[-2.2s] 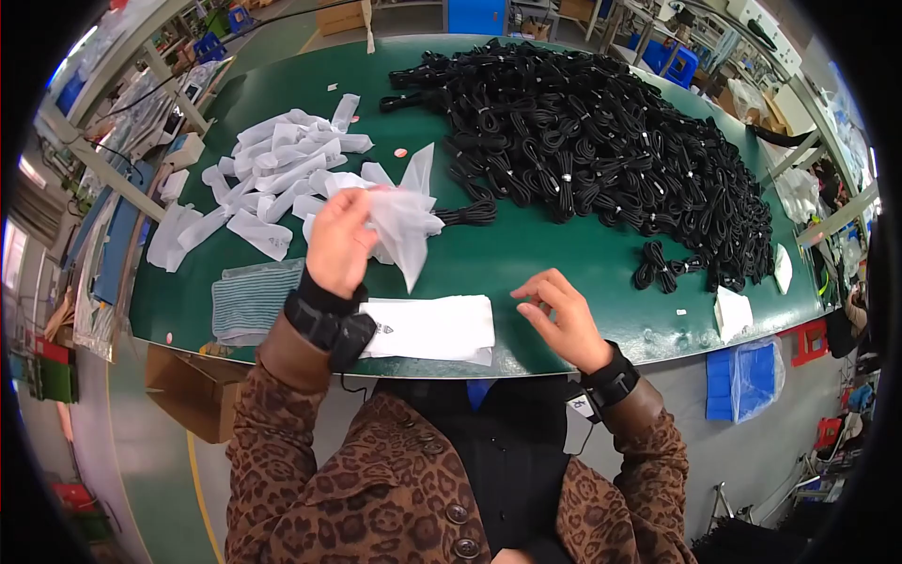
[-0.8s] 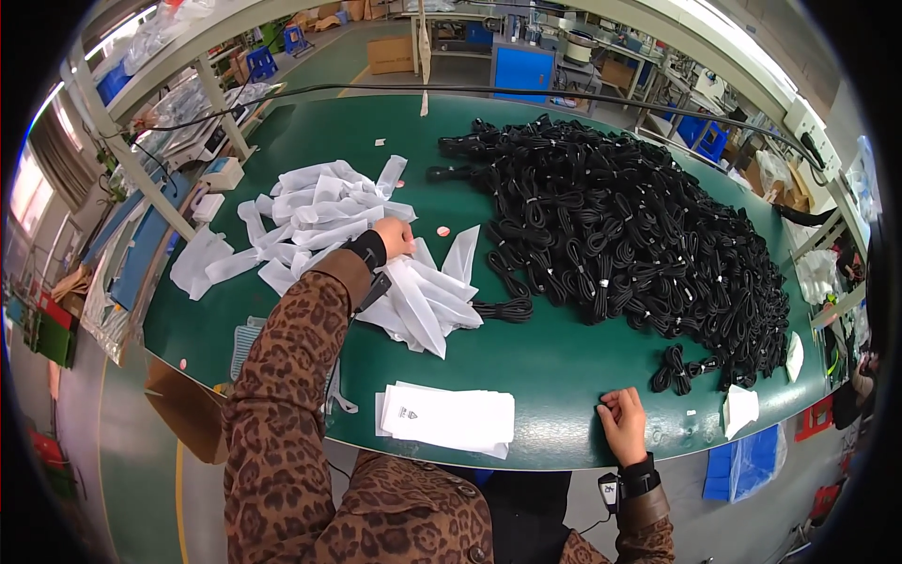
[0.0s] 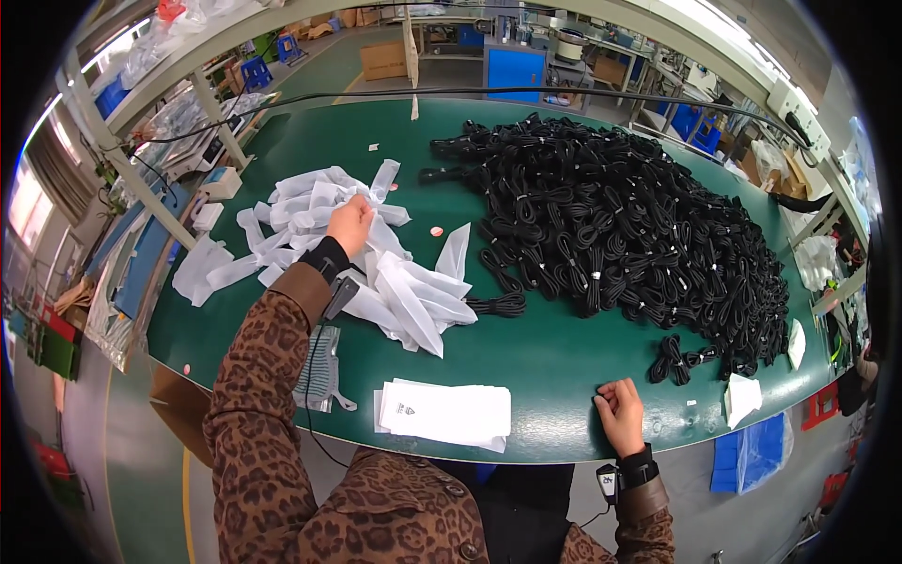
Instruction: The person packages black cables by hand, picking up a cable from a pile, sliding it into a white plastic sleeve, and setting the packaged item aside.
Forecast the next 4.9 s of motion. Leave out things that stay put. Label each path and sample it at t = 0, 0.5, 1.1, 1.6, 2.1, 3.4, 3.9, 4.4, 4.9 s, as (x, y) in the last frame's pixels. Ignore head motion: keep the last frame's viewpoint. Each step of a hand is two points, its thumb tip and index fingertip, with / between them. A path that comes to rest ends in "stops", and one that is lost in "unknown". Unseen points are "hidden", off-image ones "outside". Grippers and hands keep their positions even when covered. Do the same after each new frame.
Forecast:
coiled black cable: (496, 305) (496, 305) (496, 305) (496, 305) (538, 333) (550, 376) (520, 425) (534, 440) (534, 413)
white plastic sleeve: hidden hidden hidden hidden hidden (442, 401) (442, 402) (459, 403) (484, 425)
left hand: (375, 219)/(367, 212) (426, 352)/(470, 283) (330, 284)/(368, 245) (456, 300)/(500, 228) (518, 337)/(549, 267) (487, 428)/(485, 422) (478, 415)/(475, 411) (495, 440)/(499, 436) (508, 428)/(507, 425)

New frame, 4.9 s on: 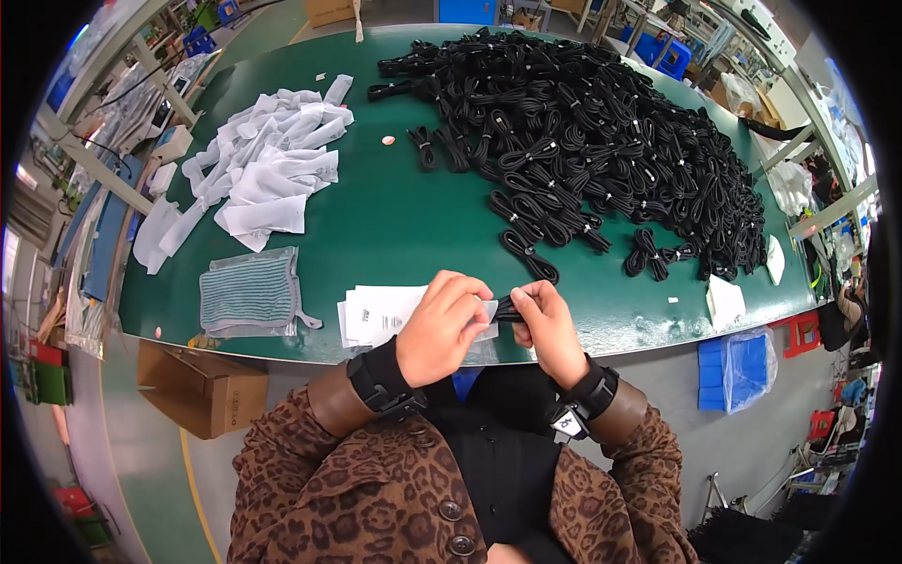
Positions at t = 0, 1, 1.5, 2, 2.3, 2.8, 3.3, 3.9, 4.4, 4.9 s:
white plastic sleeve: (448, 313) (440, 256) (352, 173) stops
coiled black cable: (528, 255) (528, 255) (525, 259) (495, 323) (496, 338) (481, 302) hidden hidden hidden hidden
white plastic sleeve: hidden (414, 308) (414, 308) (406, 305) (415, 301) (457, 310) (337, 169) stops
coiled black cable: (516, 217) (516, 217) (516, 217) (516, 217) (516, 217) (516, 217) (515, 218) (524, 286) (485, 328) (484, 332)
white plastic sleeve: hidden hidden hidden hidden hidden hidden (425, 312) (408, 308) (407, 308) (446, 318)
left hand: (478, 325)/(476, 319) (398, 223)/(409, 220) (450, 323)/(453, 311) (446, 321)/(442, 315) (456, 328)/(455, 322) (461, 301)/(458, 296) (410, 272)/(411, 247) (453, 322)/(449, 317) (452, 319)/(449, 314) (462, 325)/(461, 320)
right hand: (515, 294)/(513, 297) (525, 286)/(531, 265) (543, 282)/(540, 262) (526, 340)/(513, 319) (515, 345)/(505, 325) (496, 322)/(487, 296) (531, 258)/(530, 228) (536, 301)/(536, 282) (506, 340)/(497, 319) (502, 330)/(494, 317)

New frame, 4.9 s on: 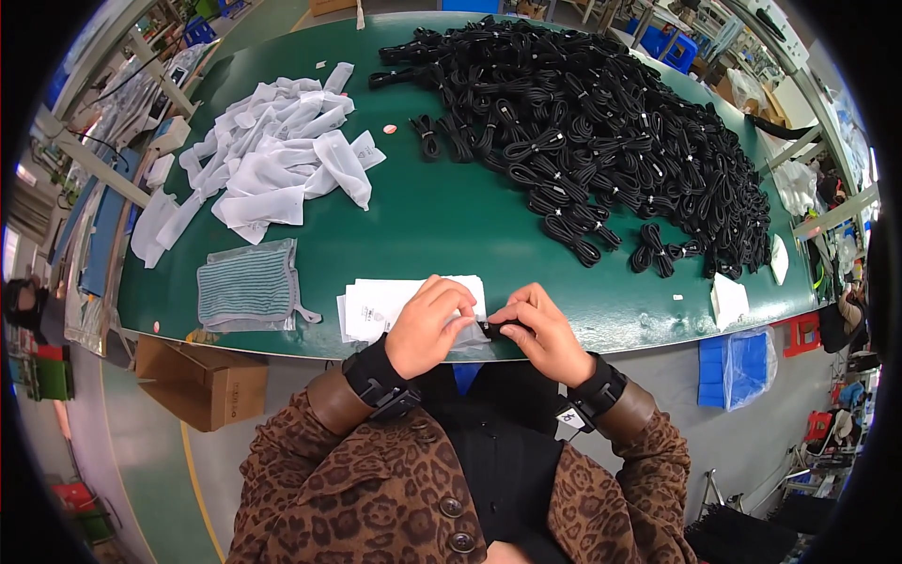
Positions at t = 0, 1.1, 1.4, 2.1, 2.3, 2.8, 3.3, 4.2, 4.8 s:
white plastic sleeve: (448, 313) (372, 197) (360, 184) (360, 184) (360, 184) (360, 184) (360, 184) hidden hidden
coiled black cable: (571, 240) (569, 238) (561, 254) (508, 289) (501, 304) (499, 311) (488, 326) hidden hidden
white plastic sleeve: hidden (405, 310) (405, 310) (406, 302) (412, 302) (413, 304) (415, 299) (374, 192) (375, 183)
coiled black cable: hidden hidden hidden hidden (563, 215) (563, 215) (563, 215) (566, 218) (526, 290)
left hand: (464, 320)/(464, 315) (373, 218)/(354, 193) (469, 332)/(467, 319) (458, 320)/(453, 311) (454, 319)/(450, 313) (455, 318)/(453, 314) (456, 319)/(453, 313) (365, 187)/(360, 173) (460, 326)/(454, 319)
right hand: (505, 326)/(498, 312) (578, 265)/(583, 241) (573, 270)/(579, 251) (523, 305)/(520, 278) (518, 321)/(510, 290) (518, 331)/(509, 300) (511, 336)/(494, 313) (590, 242)/(594, 212) (537, 309)/(536, 271)

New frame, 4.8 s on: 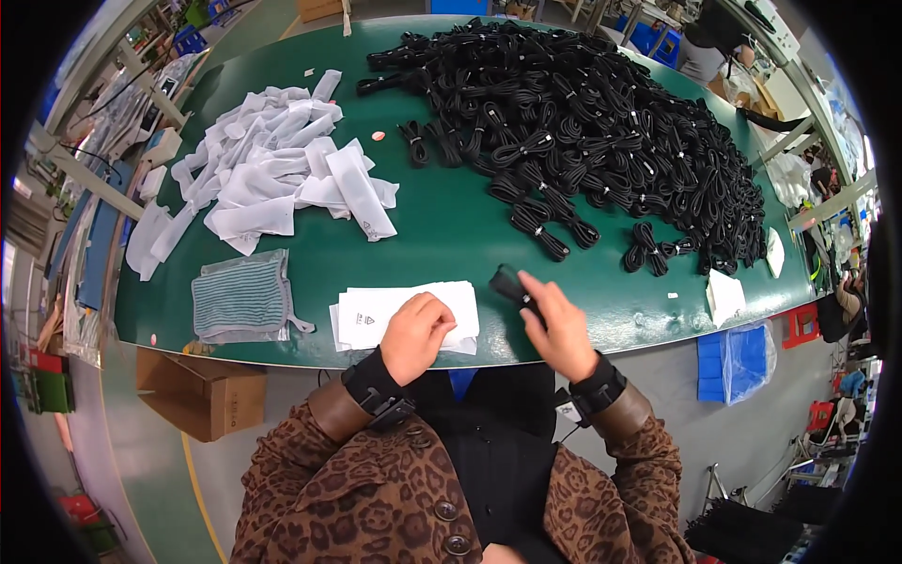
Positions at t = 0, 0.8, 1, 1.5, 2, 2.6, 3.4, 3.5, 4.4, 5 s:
coiled black cable: (517, 292) (496, 336) (481, 328) hidden hidden hidden hidden hidden hidden hidden
white plastic sleeve: (402, 309) (424, 294) (454, 324) (422, 224) (361, 193) (361, 193) (361, 193) (361, 193) hidden hidden
coiled black cable: (540, 233) (540, 233) (540, 233) (540, 233) (531, 242) (513, 272) (484, 324) (486, 324) hidden hidden
white plastic sleeve: hidden hidden hidden (419, 309) (419, 309) (406, 311) (402, 306) (403, 305) (386, 233) (357, 182)
coiled black cable: (572, 221) (572, 221) (572, 221) (572, 221) (572, 221) (572, 221) (572, 221) (572, 221) (572, 221) (562, 240)
left hand: (452, 330)/(446, 323) (459, 338)/(465, 331) (456, 327)/(456, 320) (380, 200)/(383, 207) (344, 221)/(341, 204) (441, 335)/(436, 330) (445, 320)/(443, 314) (444, 318)/(443, 313) (355, 201)/(370, 206) (447, 336)/(447, 323)
right hand: (529, 311)/(527, 273) (485, 341)/(481, 328) (481, 330)/(480, 308) (510, 270)/(516, 245) (536, 267)/(537, 238) (521, 295)/(521, 264) (508, 336)/(493, 307) (508, 335)/(493, 308) (500, 283)/(511, 254) (563, 261)/(571, 240)

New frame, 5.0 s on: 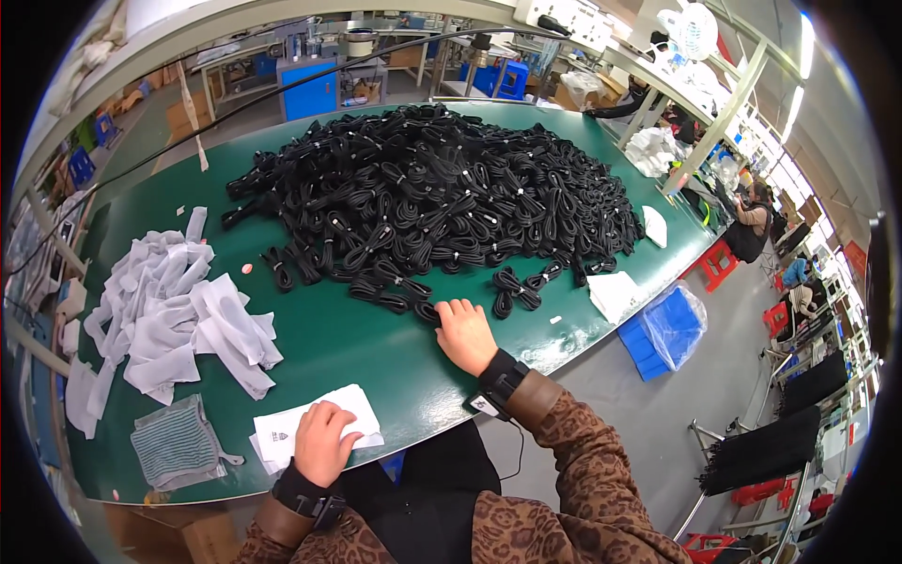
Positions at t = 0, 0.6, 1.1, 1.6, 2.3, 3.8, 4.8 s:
coiled black cable: (430, 314) (424, 365) (409, 380) (385, 412) (385, 407) hidden hidden
white plastic sleeve: (313, 422) (313, 422) (311, 423) (310, 420) (334, 415) (271, 308) (271, 308)
coiled black cable: hidden (377, 295) (377, 295) (377, 295) (377, 295) (391, 302) (382, 414)
white plastic sleeve: hidden hidden hidden hidden hidden (330, 422) (309, 420)
coiled black cable: hidden (402, 288) (402, 288) (402, 288) (402, 288) (397, 283) (423, 327)
left hand: (357, 434)/(351, 424) (364, 424)/(357, 421) (367, 427)/(360, 421) (350, 418)/(345, 416) (366, 419)/(362, 414) (327, 413)/(322, 396) (347, 416)/(342, 412)
right hand: (439, 332)/(439, 310) (432, 377)/(431, 341) (424, 392)/(420, 370) (405, 421)/(393, 399) (384, 409)/(394, 406) (412, 325)/(403, 304) (418, 415)/(400, 406)

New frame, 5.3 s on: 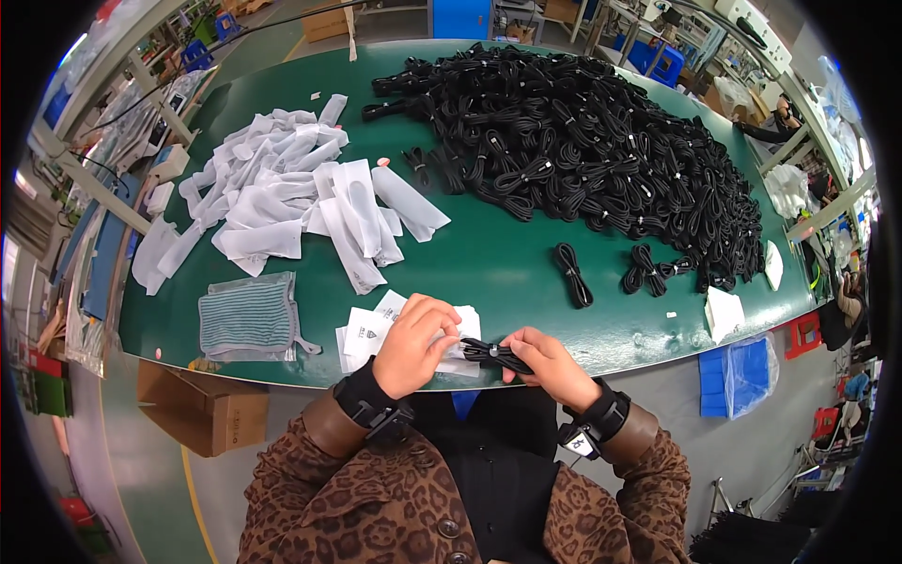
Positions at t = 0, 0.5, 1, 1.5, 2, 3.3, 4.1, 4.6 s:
white plastic sleeve: (413, 319) (416, 317) (407, 259) (368, 231) (370, 196) hidden hidden hidden
coiled black cable: (572, 275) (572, 275) (572, 275) (573, 269) (567, 270) (554, 270) (563, 296) (504, 333)
bunch of black cables: hidden hidden (435, 170) (435, 170) (435, 170) (487, 196) (484, 234) (484, 234)
left hand: (454, 344)/(450, 338) (467, 353)/(464, 346) (378, 222)/(400, 220) (381, 257)/(367, 195) (417, 278)/(441, 232) (491, 219)/(494, 176) (430, 310)/(437, 280) (458, 349)/(458, 341)
right hand: (510, 342)/(499, 351) (504, 348)/(494, 337) (531, 310)/(529, 288) (567, 311)/(571, 282) (565, 315)/(567, 286) (541, 320)/(543, 288) (572, 312)/(570, 288) (522, 342)/(514, 316)

